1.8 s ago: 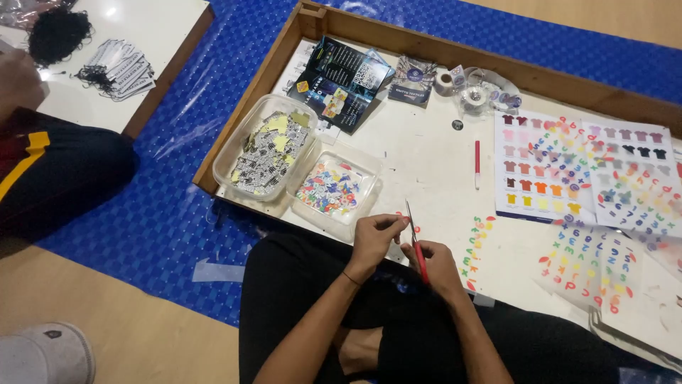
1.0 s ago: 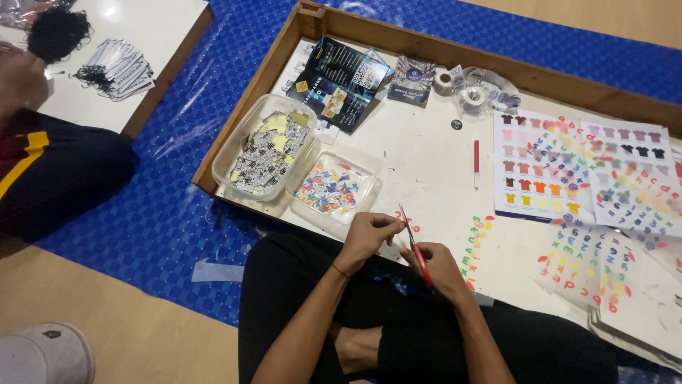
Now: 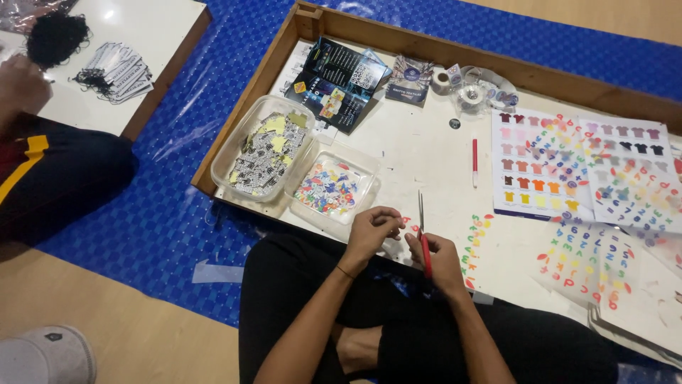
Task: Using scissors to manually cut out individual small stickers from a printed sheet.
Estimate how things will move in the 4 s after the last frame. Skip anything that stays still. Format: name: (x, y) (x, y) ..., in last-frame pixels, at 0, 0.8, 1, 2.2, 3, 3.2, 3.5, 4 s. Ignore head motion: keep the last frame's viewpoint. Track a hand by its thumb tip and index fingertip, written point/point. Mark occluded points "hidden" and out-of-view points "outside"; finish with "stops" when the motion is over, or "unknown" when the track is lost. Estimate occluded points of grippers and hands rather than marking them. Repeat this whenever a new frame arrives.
red-handled scissors: (424, 240) (443, 232) (425, 239) (420, 242) (447, 231) (447, 231) (445, 232) (414, 242)
small red sticker on clear backing: (403, 222) (415, 229) (410, 222) (403, 217) (418, 230) (419, 230) (418, 230) (410, 219)
left hand: (402, 221)/(399, 216) (415, 232)/(413, 230) (411, 222)/(409, 223) (402, 219)/(402, 218) (413, 231)/(413, 229) (415, 233)/(414, 230) (413, 232)/(413, 229) (407, 223)/(409, 220)
right hand: (405, 238)/(409, 254) (420, 231)/(421, 237) (408, 237)/(410, 247) (403, 242)/(418, 268) (424, 234)/(426, 239) (424, 233)/(426, 238) (421, 232)/(423, 239) (402, 241)/(401, 255)

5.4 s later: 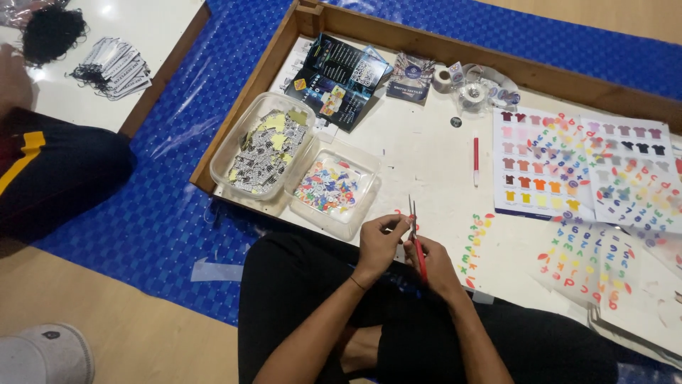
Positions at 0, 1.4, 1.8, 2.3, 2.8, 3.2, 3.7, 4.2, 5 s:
red-handled scissors: (417, 241) (416, 247) (416, 247) (417, 246) (417, 246) (415, 246) (445, 233) (447, 233) (419, 243)
small red sticker on clear backing: (410, 219) (407, 226) (407, 227) (410, 228) (410, 228) (409, 223) (419, 237) (420, 229) (411, 221)
left hand: (411, 221)/(410, 220) (405, 228)/(403, 228) (405, 230)/(404, 229) (412, 230)/(408, 230) (411, 230)/(408, 230) (409, 225)/(406, 225) (414, 238)/(412, 234) (416, 233)/(415, 233) (411, 222)/(409, 221)
right hand: (403, 238)/(407, 260) (405, 254)/(413, 269) (403, 250)/(410, 268) (402, 251)/(407, 266) (403, 254)/(408, 266) (399, 250)/(408, 266) (419, 239)/(422, 244) (421, 235)/(423, 244) (406, 245)/(408, 262)

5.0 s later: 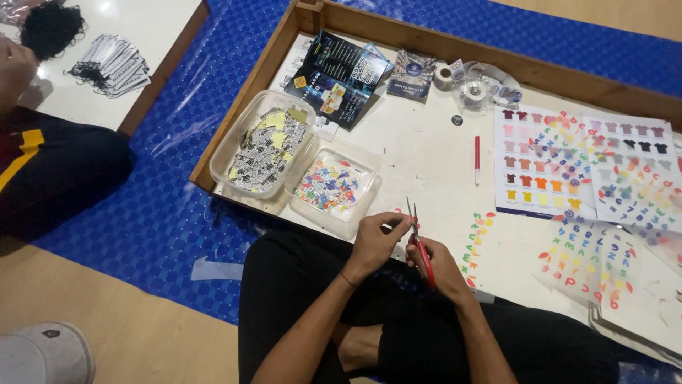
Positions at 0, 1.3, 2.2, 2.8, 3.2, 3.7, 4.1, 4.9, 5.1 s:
red-handled scissors: (419, 242) (418, 243) (417, 245) (430, 241) (433, 240) (426, 239) (427, 237) (433, 237) (433, 237)
right hand: (406, 244)/(408, 260) (406, 249)/(413, 262) (402, 252)/(413, 266) (413, 236)/(417, 229) (416, 235)/(420, 232) (412, 233)/(423, 242) (416, 230)/(423, 239) (416, 232)/(421, 229) (418, 230)/(423, 230)

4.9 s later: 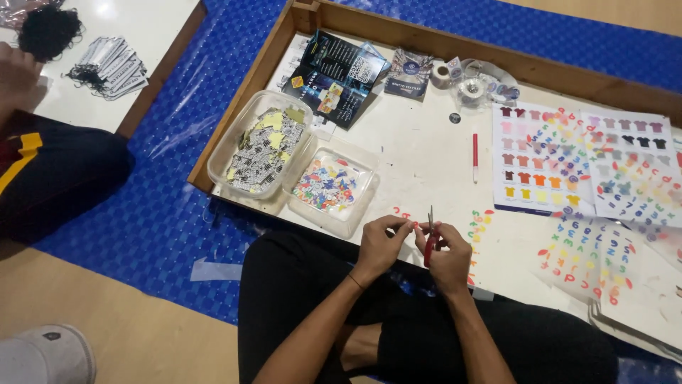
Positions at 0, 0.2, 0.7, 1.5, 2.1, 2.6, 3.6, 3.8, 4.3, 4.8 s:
red-handled scissors: (432, 236) (432, 236) (426, 236) (430, 234) (414, 238) stops
right hand: (414, 231)/(420, 227) (416, 228)/(422, 228) (417, 229)/(424, 236) (409, 235)/(416, 243) (402, 237)/(403, 260) (404, 234)/(401, 258) (401, 237)/(401, 260) stops

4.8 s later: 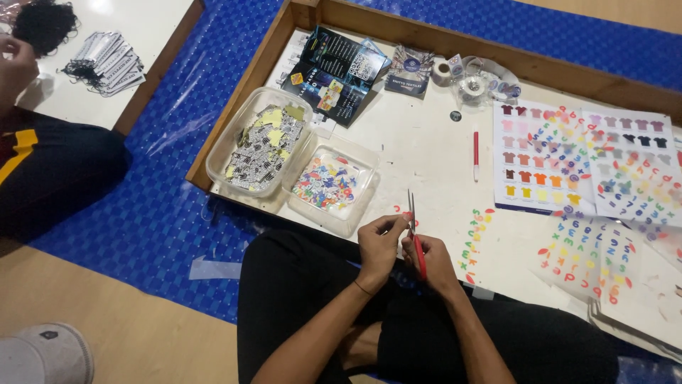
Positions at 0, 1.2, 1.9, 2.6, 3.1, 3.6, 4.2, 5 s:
red-handled scissors: (415, 235) (415, 237) (416, 239) (414, 241) (413, 240) (450, 233) (466, 224) (448, 225)
small red sticker on clear backing: (408, 217) (405, 217) (403, 215) (402, 215) (401, 215) (373, 195) hidden hidden
left hand: (410, 217)/(410, 217) (404, 220)/(408, 218) (399, 218)/(402, 217) (398, 218)/(401, 211) (397, 219)/(399, 211) (373, 200)/(374, 192) (370, 195)/(376, 195) (401, 210)/(405, 205)
right hand: (399, 236)/(403, 260) (401, 238)/(406, 260) (399, 242)/(409, 265) (397, 245)/(412, 268) (398, 245)/(412, 268) (428, 236)/(440, 255) (447, 220)/(450, 243) (432, 224)/(439, 247)

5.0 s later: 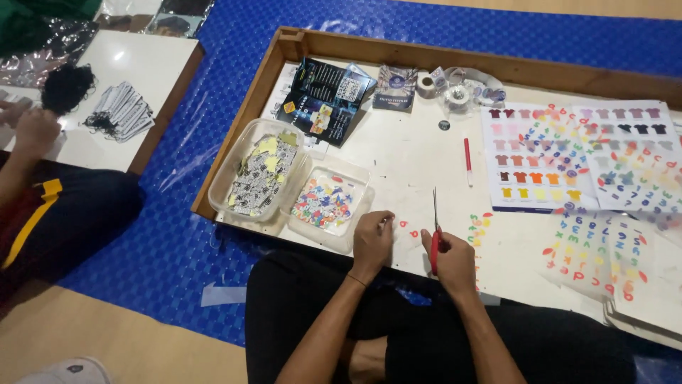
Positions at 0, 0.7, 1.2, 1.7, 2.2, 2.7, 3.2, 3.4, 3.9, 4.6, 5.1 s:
red-handled scissors: (436, 233) (445, 229) (440, 229) (414, 248) stops
red letter c sticker: (391, 218) (418, 236) (412, 228) (396, 220) (396, 218) (393, 220) (398, 221) (401, 221) stops
left hand: (389, 222)/(393, 217) (421, 243)/(417, 237) (409, 230)/(408, 228) (394, 224)/(394, 219) (393, 225)/(394, 218) (391, 220)/(393, 217) (393, 221)/(395, 218) (398, 223)/(399, 221) stops
right hand: (421, 233)/(430, 255) (419, 233)/(424, 234) (415, 231)/(419, 237) (398, 248)/(407, 268) (396, 252)/(410, 274) (393, 252)/(406, 275) (393, 249)/(402, 272) (395, 247)/(402, 270) (394, 249)/(404, 276) stops

